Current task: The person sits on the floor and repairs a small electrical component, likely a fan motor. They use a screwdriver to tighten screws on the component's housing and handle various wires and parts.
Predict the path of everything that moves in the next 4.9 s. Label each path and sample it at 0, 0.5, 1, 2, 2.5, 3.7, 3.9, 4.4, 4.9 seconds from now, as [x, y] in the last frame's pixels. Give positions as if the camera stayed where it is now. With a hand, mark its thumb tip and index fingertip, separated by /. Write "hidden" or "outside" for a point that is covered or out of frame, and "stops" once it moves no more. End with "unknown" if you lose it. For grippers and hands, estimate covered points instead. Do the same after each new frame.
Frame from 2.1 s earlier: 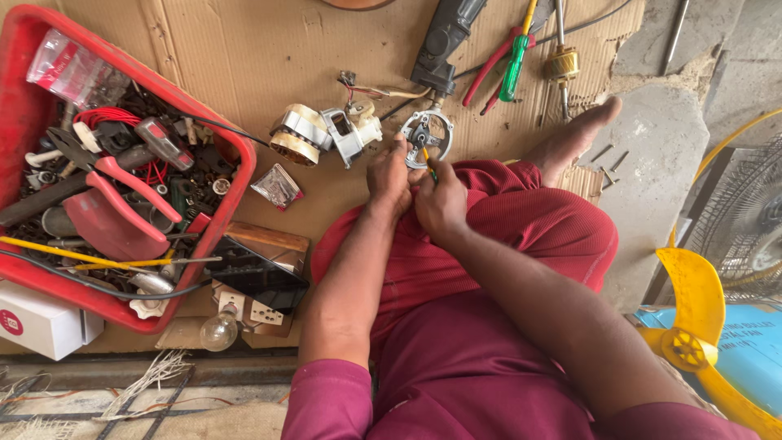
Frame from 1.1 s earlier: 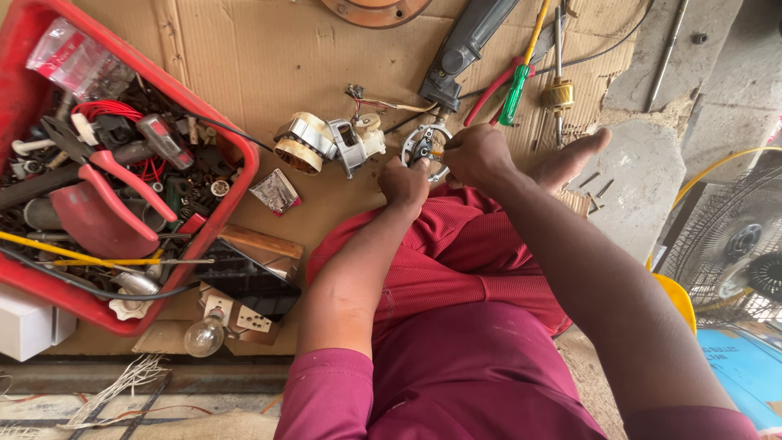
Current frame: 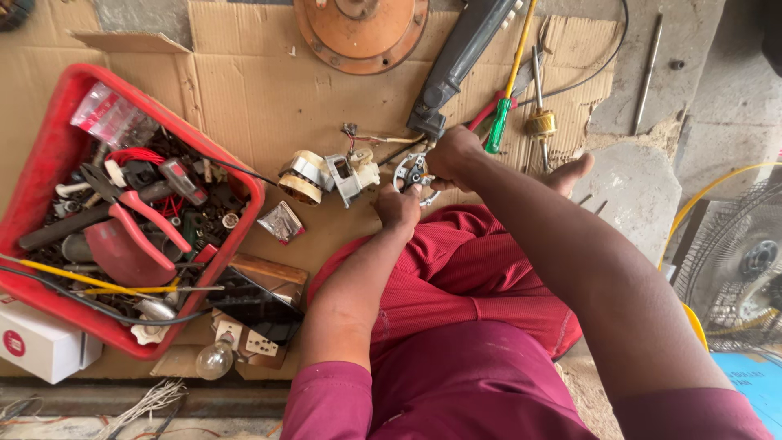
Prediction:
short screwdriver with green handle and yellow shaft: [457, 170] [478, 168] [519, 170] [471, 183] [361, 162] [439, 176] [445, 186] [444, 184] [439, 189]
round silver motor end cover: [415, 178] [422, 160] [418, 150] stops
motor stator with cream-wrapped windings: [307, 177] [307, 177] [307, 177] [300, 173] [294, 157] [341, 191] [346, 192] [351, 180] [351, 171]
silver motor housing with white gearbox: [353, 175] [353, 175] [353, 175] [353, 175] [345, 159] [401, 185] stops
left hand: [418, 185]/[405, 183] [411, 170]/[413, 169] [331, 185]/[350, 191] [307, 179]/[311, 188] [290, 155]/[287, 159] [335, 165]/[351, 175] [339, 166]/[352, 177] [328, 151]/[349, 173] [337, 164]/[356, 168]
right hand: [450, 186]/[453, 179] [503, 177]/[492, 170] [523, 190]/[516, 172] [458, 205]/[459, 195] [319, 180]/[378, 164] [408, 194]/[429, 165] [427, 198]/[433, 182] [425, 196]/[430, 181] [421, 199]/[425, 184]

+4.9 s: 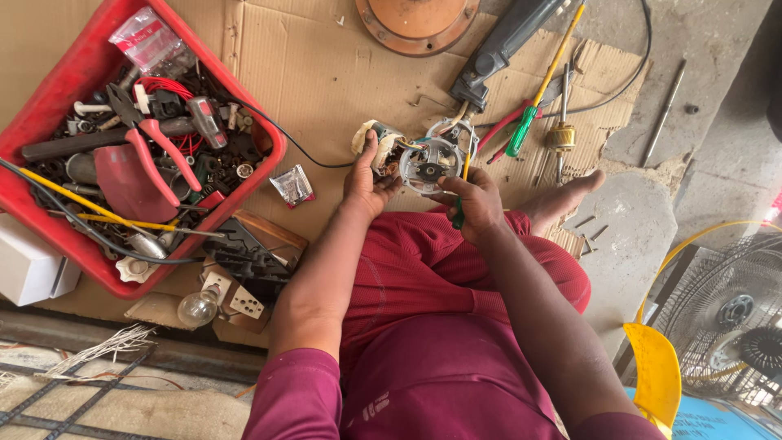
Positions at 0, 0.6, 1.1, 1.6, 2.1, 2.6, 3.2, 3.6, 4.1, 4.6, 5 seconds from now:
short screwdriver with green handle and yellow shaft: [464, 175] [448, 191] [475, 181] [481, 163] [481, 162] [482, 198] [458, 197] [450, 195] [442, 190] stops
left hand: [368, 134]/[381, 146] [394, 146]/[415, 148] [394, 145]/[413, 147] [392, 150]/[413, 155] [432, 194]/[416, 165] [438, 194]/[416, 159] [434, 198]/[413, 158] [430, 199]/[413, 158] [429, 198]/[407, 155] [427, 194]/[409, 153] [424, 195]/[406, 152]
right hand: [446, 180]/[451, 170] [433, 192]/[433, 184] [451, 187]/[457, 190] [454, 167]/[459, 165] [457, 158]/[462, 160] [496, 215]/[501, 195] [467, 204]/[468, 192] [455, 195]/[464, 220] [455, 199]/[460, 209] [457, 199]/[460, 207] [443, 181]/[455, 191]

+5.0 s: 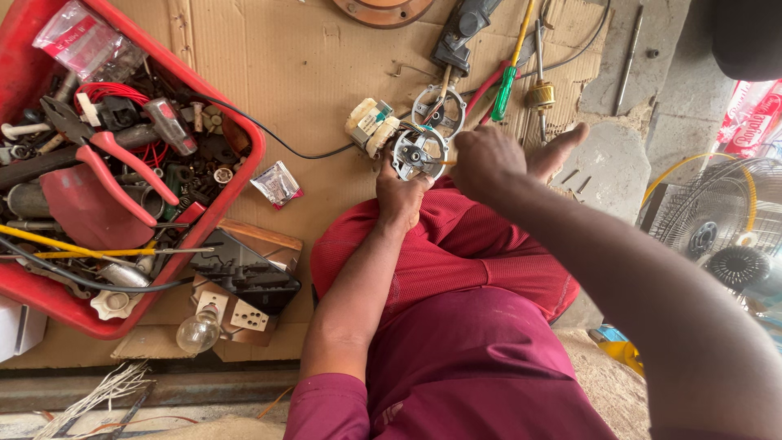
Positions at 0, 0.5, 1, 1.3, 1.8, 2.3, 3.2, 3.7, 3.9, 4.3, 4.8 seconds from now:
short screwdriver with green handle and yellow shaft: [451, 163] [448, 166] [447, 169] [445, 165] [454, 165] [455, 166] [436, 149] [434, 149] [433, 149] [431, 150] [444, 153]
right hand: [454, 158]/[467, 166] [465, 164]/[466, 170] [455, 168]/[468, 178] [451, 171]/[461, 169] [455, 168]/[463, 158] [470, 168]/[467, 171] [455, 152]/[449, 153] [438, 149]/[449, 144] [444, 147]/[441, 144] [440, 150]/[450, 149] [467, 161]/[449, 141]

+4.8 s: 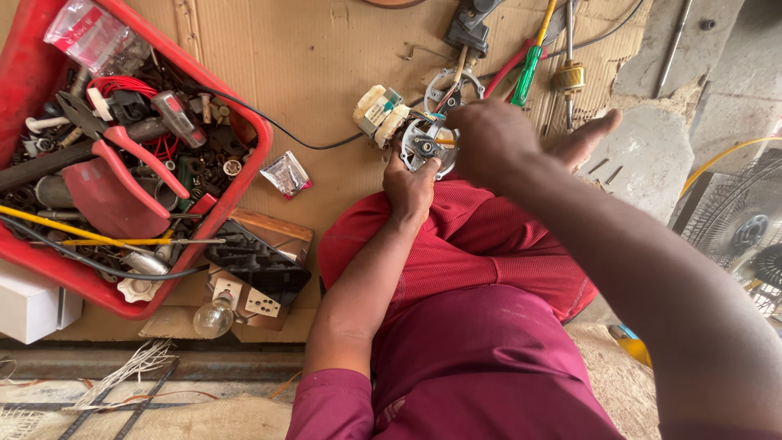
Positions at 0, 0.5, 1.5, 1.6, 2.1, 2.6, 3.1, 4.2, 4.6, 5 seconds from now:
short screwdriver with green handle and yellow shaft: [448, 143] [482, 121] [475, 121] stops
small dark bearing retainer plate: [426, 148] [430, 143] [429, 148] [429, 148] [432, 148] [431, 148] [433, 145] [505, 128] [498, 128] [498, 128]
left hand: [437, 159]/[409, 129] [446, 175]/[414, 127] [452, 178]/[420, 127] [451, 177]/[421, 128] [447, 177]/[419, 132] [450, 177]/[421, 129] [449, 164]/[423, 126] [453, 180]/[427, 135] [453, 176]/[423, 130] [446, 164]/[421, 127]
right hand: [474, 152]/[456, 128] [479, 145]/[487, 126] [441, 150]/[445, 147] [443, 151]/[445, 148] [481, 140]/[471, 126] [431, 167]/[439, 136] [430, 159]/[439, 144] [496, 136]/[508, 128] [461, 145]/[460, 132] [439, 156]/[437, 143]

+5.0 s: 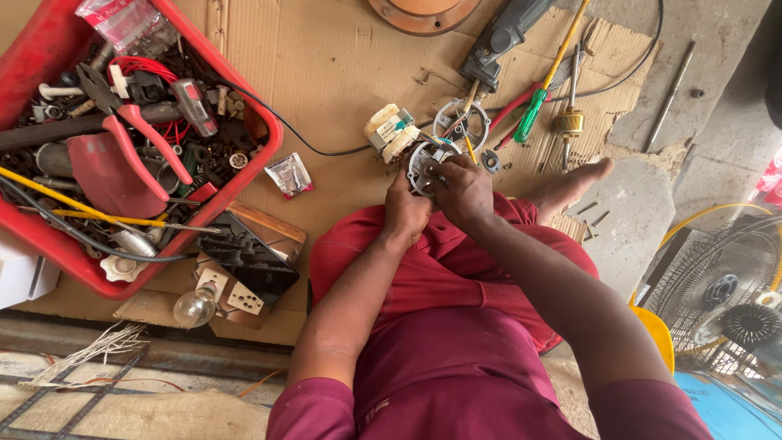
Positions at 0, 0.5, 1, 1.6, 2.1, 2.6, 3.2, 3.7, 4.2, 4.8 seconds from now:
silver motor housing with white gearbox: [429, 167] [431, 169] [434, 168] [538, 158] [544, 153] [481, 156] [436, 161] [427, 166] stops
left hand: [441, 186]/[422, 148] [420, 171]/[420, 151] [421, 170]/[421, 148] [451, 203]/[436, 155] [442, 198]/[430, 158] [448, 197]/[435, 160] [454, 197]/[429, 150] stops
right hand: [436, 177]/[435, 166] [434, 178]/[436, 161] [432, 177]/[438, 165] [602, 139]/[604, 129] [726, 113]/[734, 102] [474, 166]/[470, 156] [459, 171]/[463, 159] [447, 179]/[446, 164] stops

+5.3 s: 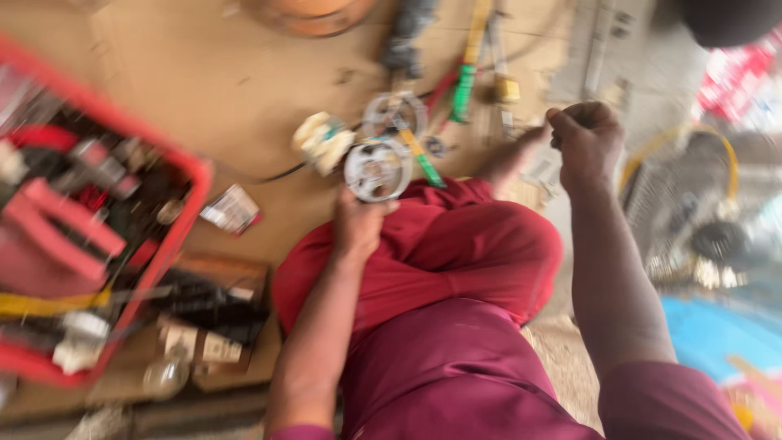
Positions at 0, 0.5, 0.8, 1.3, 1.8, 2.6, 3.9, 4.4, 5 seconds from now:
silver motor housing with white gearbox: [378, 170] [518, 141] [473, 151] [331, 225] [331, 225] [331, 225] [331, 225] [331, 225] [312, 213]
small silver and red plastic packet: [231, 210] [231, 210] [231, 210] [231, 210] [183, 208] [332, 116] [530, 133] [328, 207] [232, 232]
left hand: [395, 201]/[375, 164] [386, 196]/[363, 153] [375, 195]/[351, 160] [216, 223]/[201, 224] [197, 205]/[181, 212] [345, 141]/[349, 127] [340, 199]/[324, 176] [305, 222]/[308, 212] [354, 201]/[342, 186]
right hand: [552, 110]/[562, 111] [595, 137]/[598, 136] [465, 133]/[460, 124] [458, 129]/[456, 122] [410, 110]/[406, 93] [356, 114]/[341, 105] [532, 150]/[522, 154] [409, 202]/[399, 185] [380, 190]/[375, 176]

